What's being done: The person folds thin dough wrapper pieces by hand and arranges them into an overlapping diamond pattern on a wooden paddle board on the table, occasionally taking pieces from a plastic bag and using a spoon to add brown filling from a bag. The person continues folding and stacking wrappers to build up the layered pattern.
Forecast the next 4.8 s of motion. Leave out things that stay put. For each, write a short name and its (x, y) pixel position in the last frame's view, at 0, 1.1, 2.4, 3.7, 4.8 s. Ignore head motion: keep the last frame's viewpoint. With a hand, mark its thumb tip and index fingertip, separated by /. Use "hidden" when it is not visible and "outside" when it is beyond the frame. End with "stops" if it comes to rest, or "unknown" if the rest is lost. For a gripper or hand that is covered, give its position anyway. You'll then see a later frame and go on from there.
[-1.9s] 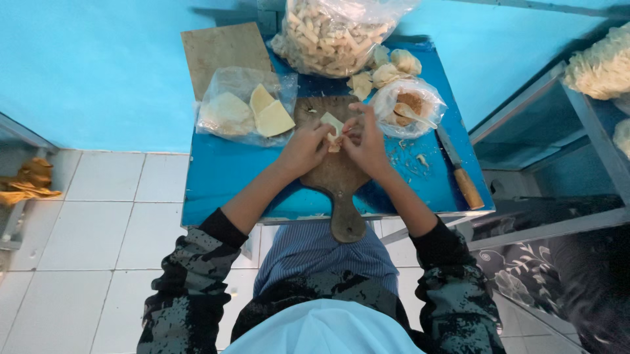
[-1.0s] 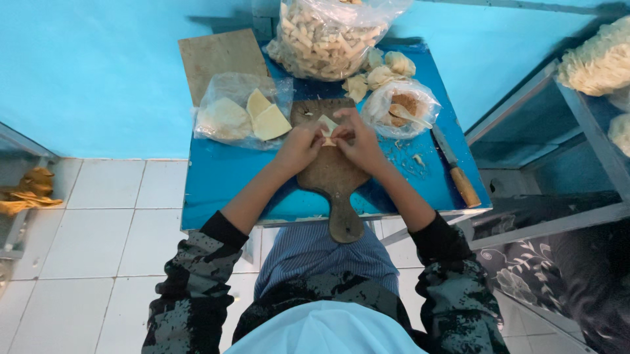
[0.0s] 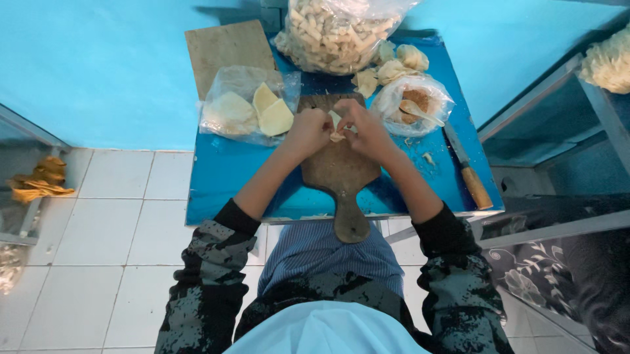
left hand: (329, 129)/(331, 130) (327, 131)/(328, 128) (334, 121)/(327, 92) (335, 126)/(329, 117) (325, 130)/(320, 121)
right hand: (344, 133)/(339, 107) (338, 130)/(336, 105) (342, 116)/(354, 83) (410, 78)/(420, 52) (435, 97)/(443, 81)

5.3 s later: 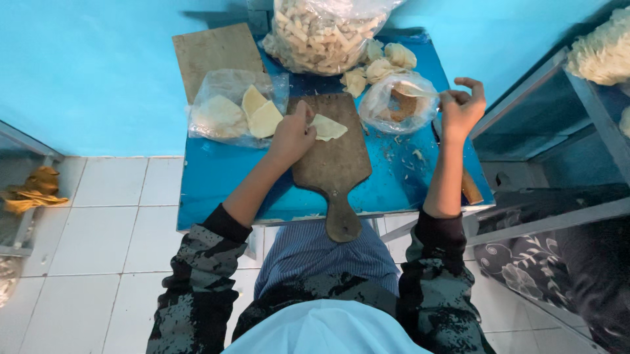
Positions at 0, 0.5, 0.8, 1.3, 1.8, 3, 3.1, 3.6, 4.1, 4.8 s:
white plastic spoon: (417, 92) (341, 120) (334, 123) (406, 109) stops
left hand: (315, 126)/(309, 112) (311, 125)/(306, 106) (310, 121)/(305, 104) (320, 127)/(319, 121) (322, 131)/(318, 129) (320, 136)/(317, 131) (321, 133)/(319, 130) (314, 126)/(318, 125) (320, 131)/(319, 127) (315, 121)/(316, 118)
right hand: (446, 91)/(458, 76) (362, 116)/(368, 98) (359, 123)/(361, 114) (435, 100)/(446, 79) (340, 131)/(343, 110) (327, 133)/(321, 107) (329, 136)/(323, 107) (330, 126)/(325, 98) (329, 131)/(325, 106) (327, 126)/(324, 107)

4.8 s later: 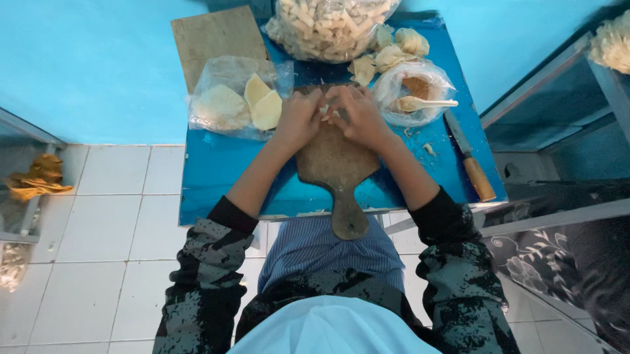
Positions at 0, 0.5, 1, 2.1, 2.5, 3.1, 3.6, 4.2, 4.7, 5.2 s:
small dough wrapper roll: (325, 113) (323, 111) (323, 110) (518, 40) hidden hidden hidden hidden hidden hidden
stack of pale yellow wrappers: (267, 111) (267, 111) (267, 111) (267, 111) (280, 116) (292, 92) (319, 114) (335, 102) (265, 68) (258, 65)
ragged dough wrapper piece: hidden hidden hidden hidden hidden hidden (306, 94) (317, 128) (312, 119) (312, 112)
left hand: (321, 112)/(323, 109) (320, 117)/(321, 109) (315, 110)/(319, 106) (279, 108)/(271, 90) (279, 109)/(270, 87) (285, 83)/(279, 77) (316, 98)/(309, 81) (326, 91)/(330, 90) (265, 60)/(265, 50) (252, 58)/(255, 49)
right hand: (334, 118)/(332, 98) (331, 113)/(325, 94) (335, 118)/(329, 90) (477, 45)/(508, 57) (375, 44)/(393, 6) (322, 120)/(329, 87) (325, 111)/(342, 74) (340, 101)/(357, 65) (316, 130)/(315, 97) (322, 123)/(319, 91)

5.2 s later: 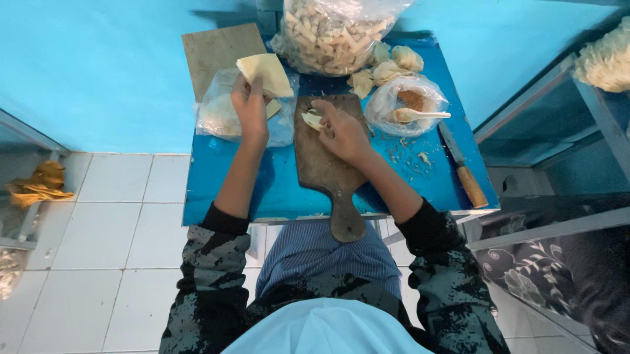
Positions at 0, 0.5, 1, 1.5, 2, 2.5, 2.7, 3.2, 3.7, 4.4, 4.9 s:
stack of pale yellow wrappers: (266, 74) (262, 72) (324, 107) (321, 109) (292, 112) (295, 146) (297, 138) (292, 150) (307, 128) (324, 117) (326, 117)
ragged dough wrapper piece: (313, 120) (290, 111) (263, 101) stops
thin dough wrapper: hidden hidden hidden (329, 116) (346, 113) (328, 127) (332, 105) (326, 122) (330, 125) (336, 130) (336, 130)
left hand: (258, 69)/(261, 61) (251, 67)/(260, 61) (326, 107)/(325, 103) (324, 103)/(321, 101) (287, 82)/(295, 86) (324, 124)/(321, 119) (318, 110)/(315, 108) (314, 123)/(313, 121) (316, 93)/(310, 104) (327, 108)/(327, 108) (327, 112)/(327, 111)
right hand: (322, 131)/(319, 101) (325, 120)/(325, 84) (326, 114)/(342, 86) (338, 109)/(351, 83) (358, 102)/(365, 81) (340, 130)/(339, 96) (348, 109)/(348, 90) (352, 128)/(343, 114) (322, 131)/(331, 95) (331, 120)/(348, 91) (333, 118)/(349, 89)

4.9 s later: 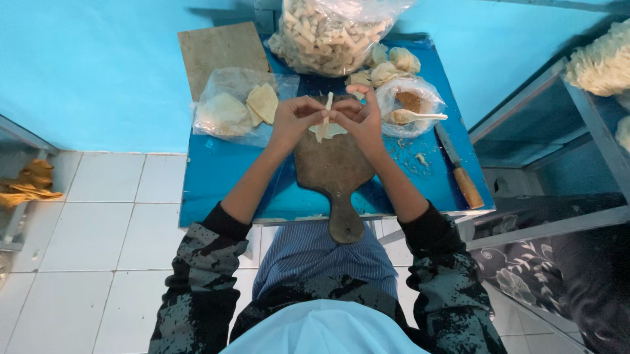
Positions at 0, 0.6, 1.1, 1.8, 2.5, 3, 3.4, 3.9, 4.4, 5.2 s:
stack of pale yellow wrappers: (325, 117) (330, 124) (319, 115) (309, 144) hidden hidden hidden (308, 121) (321, 114) (332, 110)
thin dough wrapper: hidden hidden (333, 113) (337, 138) (330, 125) (332, 122) (330, 126) (328, 134) stops
left hand: (326, 112)/(326, 111) (334, 117)/(328, 110) (318, 100)/(318, 100) (335, 130)/(334, 121) (314, 134)/(319, 131) (319, 118)/(318, 113) (316, 133)/(319, 130) (313, 108)/(316, 97) (324, 115)/(318, 86) (324, 114)/(322, 92)
right hand: (332, 118)/(348, 90) (335, 113)/(348, 88) (344, 107)/(354, 86) (344, 121)/(345, 94) (353, 131)/(342, 116) (353, 116)/(352, 97) (353, 130)/(345, 115) (344, 125)/(344, 104) (324, 126)/(338, 101) (332, 117)/(347, 94)

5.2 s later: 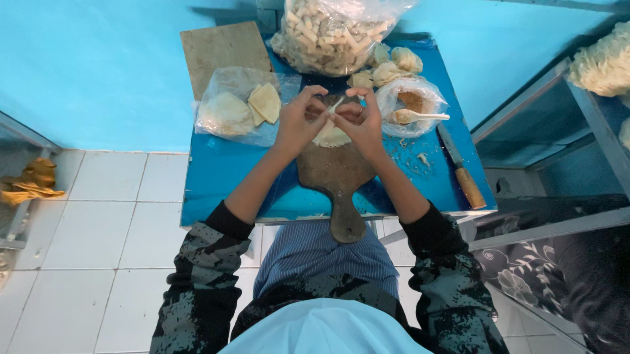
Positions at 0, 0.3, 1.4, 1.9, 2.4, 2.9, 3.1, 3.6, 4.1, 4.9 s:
stack of pale yellow wrappers: (334, 109) (335, 108) (313, 97) (296, 106) (304, 101) (338, 121) (338, 139) (335, 134) stops
torn dough wrapper strip: hidden hidden (341, 104) (302, 136) (310, 157) (314, 160) (314, 160) (314, 160) (313, 161) hidden
left hand: (326, 114)/(324, 92) (334, 117)/(326, 100) (292, 88)/(285, 75) (291, 89)/(292, 77) (293, 88)/(291, 76) (332, 110)/(331, 97) (336, 121)/(342, 115) (330, 128)/(324, 125) (326, 136)/(319, 123) (322, 100)/(325, 123)
right hand: (334, 117)/(349, 93) (338, 114)/(352, 89) (361, 107)/(374, 85) (347, 111)/(360, 86) (321, 153)/(316, 113) (346, 122)/(357, 83) (344, 140)/(339, 95) (345, 130)/(346, 97) (348, 136)/(350, 103) (338, 131)/(344, 106)

